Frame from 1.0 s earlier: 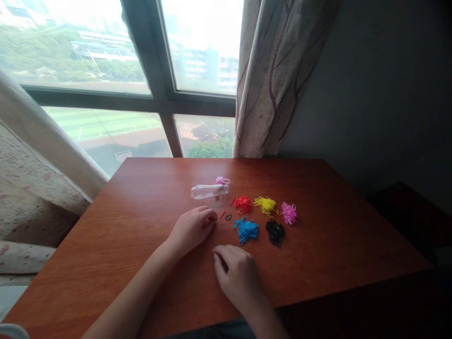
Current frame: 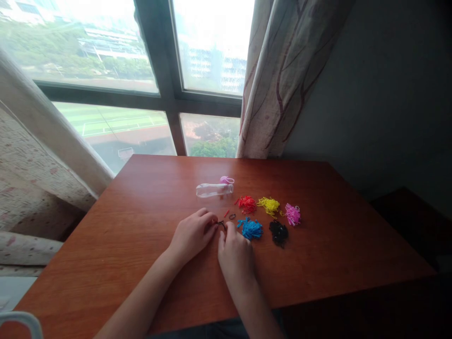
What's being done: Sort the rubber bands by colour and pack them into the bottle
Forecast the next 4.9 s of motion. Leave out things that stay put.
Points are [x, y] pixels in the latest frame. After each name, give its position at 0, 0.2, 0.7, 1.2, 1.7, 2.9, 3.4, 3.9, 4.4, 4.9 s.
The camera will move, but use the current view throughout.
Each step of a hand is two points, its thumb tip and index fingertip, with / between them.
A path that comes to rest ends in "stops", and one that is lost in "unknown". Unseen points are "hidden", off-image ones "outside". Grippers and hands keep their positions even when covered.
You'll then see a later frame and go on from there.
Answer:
red rubber band: [227, 214] [227, 214] [227, 214] [227, 214] [227, 214] [227, 213] [230, 207] [243, 201] hidden hidden
black rubber band: [223, 225] [223, 226] [243, 243] [284, 235] [279, 239] hidden hidden hidden hidden hidden
left hand: [214, 224]/[216, 226] [214, 225]/[215, 226] [213, 225]/[214, 227] [215, 224]/[215, 226] [214, 224]/[215, 226] [223, 217]/[223, 216] [227, 210]/[228, 211] [242, 202]/[243, 202] [214, 215]/[215, 217] [208, 218]/[211, 219]
right hand: [225, 234]/[225, 228] [226, 231]/[224, 233] [247, 246]/[244, 251] [288, 237]/[286, 237] [281, 242]/[280, 242] [238, 251]/[232, 252] [238, 252]/[232, 253] [238, 253]/[231, 255] [233, 247]/[228, 249] [218, 227]/[223, 227]

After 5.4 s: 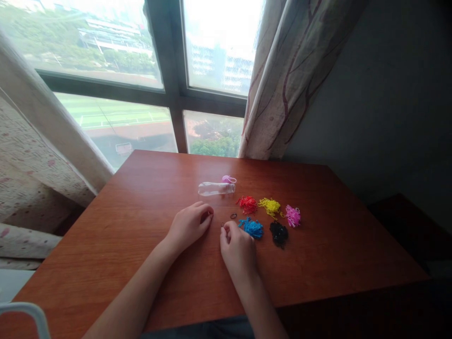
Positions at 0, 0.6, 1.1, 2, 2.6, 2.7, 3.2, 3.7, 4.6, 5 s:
black rubber band: [234, 216] [234, 216] [234, 216] [235, 213] [284, 236] [283, 236] hidden hidden hidden hidden
black rubber band: [224, 228] [283, 238] hidden hidden hidden hidden hidden hidden hidden hidden
right hand: [226, 229]/[223, 233] [286, 242]/[285, 240] [279, 239]/[278, 235] [240, 214]/[239, 216] [287, 239]/[285, 239] [287, 240]/[284, 238] [291, 234]/[284, 230] [280, 218]/[271, 218] [289, 213]/[283, 214] [285, 214]/[283, 215]

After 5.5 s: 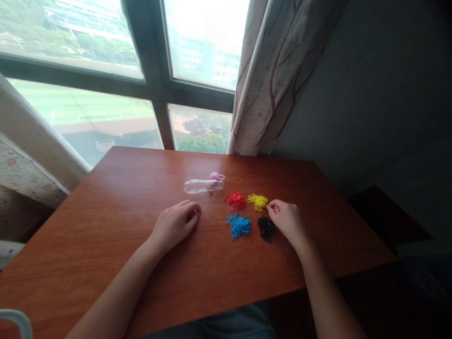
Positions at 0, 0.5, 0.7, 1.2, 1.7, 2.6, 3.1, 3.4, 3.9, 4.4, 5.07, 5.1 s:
right hand: [271, 208]/[269, 209] [271, 209]/[268, 211] [269, 210]/[267, 212] [273, 215]/[265, 215] [271, 214]/[264, 211] [257, 201]/[248, 203] [260, 199]/[251, 201] [258, 197]/[252, 201] [258, 199]/[252, 200] [254, 196]/[250, 198] [256, 191]/[253, 196] [256, 191]/[252, 195]

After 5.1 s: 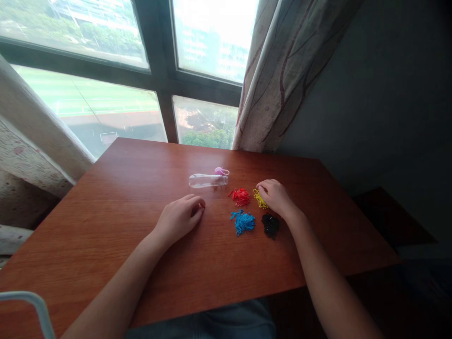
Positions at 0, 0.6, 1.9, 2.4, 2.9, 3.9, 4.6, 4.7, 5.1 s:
right hand: [260, 187]/[255, 191] [262, 190]/[254, 195] [241, 204]/[230, 200] [241, 202]/[230, 198] [239, 202]/[230, 198] [239, 206]/[237, 206] stops

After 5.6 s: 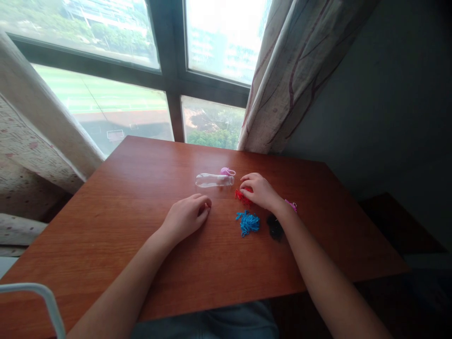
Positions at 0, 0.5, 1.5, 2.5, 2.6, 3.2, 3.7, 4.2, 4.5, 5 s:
clear plastic bottle: [215, 180] [215, 180] [215, 180] [215, 180] [215, 180] [213, 184] [213, 190] [211, 195] [214, 206] [208, 211]
left hand: [207, 208]/[209, 210] [207, 209]/[210, 209] [207, 209]/[201, 217] [207, 209]/[202, 217] [207, 205]/[207, 205] [214, 189]/[215, 177] [211, 195]/[215, 183] [213, 204]/[214, 192] [218, 218]/[218, 204] [209, 221]/[210, 203]
right hand: [242, 190]/[240, 193] [248, 187]/[243, 191] [205, 220]/[204, 227] [206, 224]/[204, 231] [206, 225]/[205, 232] [205, 227]/[203, 234] [205, 226]/[203, 234] [206, 228]/[201, 231] [218, 234]/[211, 238] [217, 238]/[208, 239]

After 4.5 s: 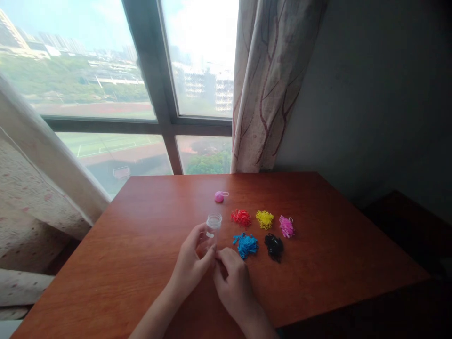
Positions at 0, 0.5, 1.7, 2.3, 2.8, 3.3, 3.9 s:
clear plastic bottle: [210, 234] [206, 240] [211, 240] [213, 240] [215, 239] [219, 242] [227, 249]
bunch of blue rubber bands: [246, 245] [246, 245] [243, 243] [249, 241] [254, 239] stops
left hand: [215, 245]/[214, 230] [208, 250]/[207, 231] [209, 251]/[210, 233] [212, 253]/[213, 234] [213, 254]/[215, 236] [216, 256]/[219, 237] [223, 261]/[229, 244]
right hand: [218, 262]/[212, 268] [217, 266]/[208, 269] [237, 237]/[239, 239] [236, 238]/[237, 241] [250, 222]/[251, 236] [246, 222]/[251, 229] [257, 211]/[256, 227]

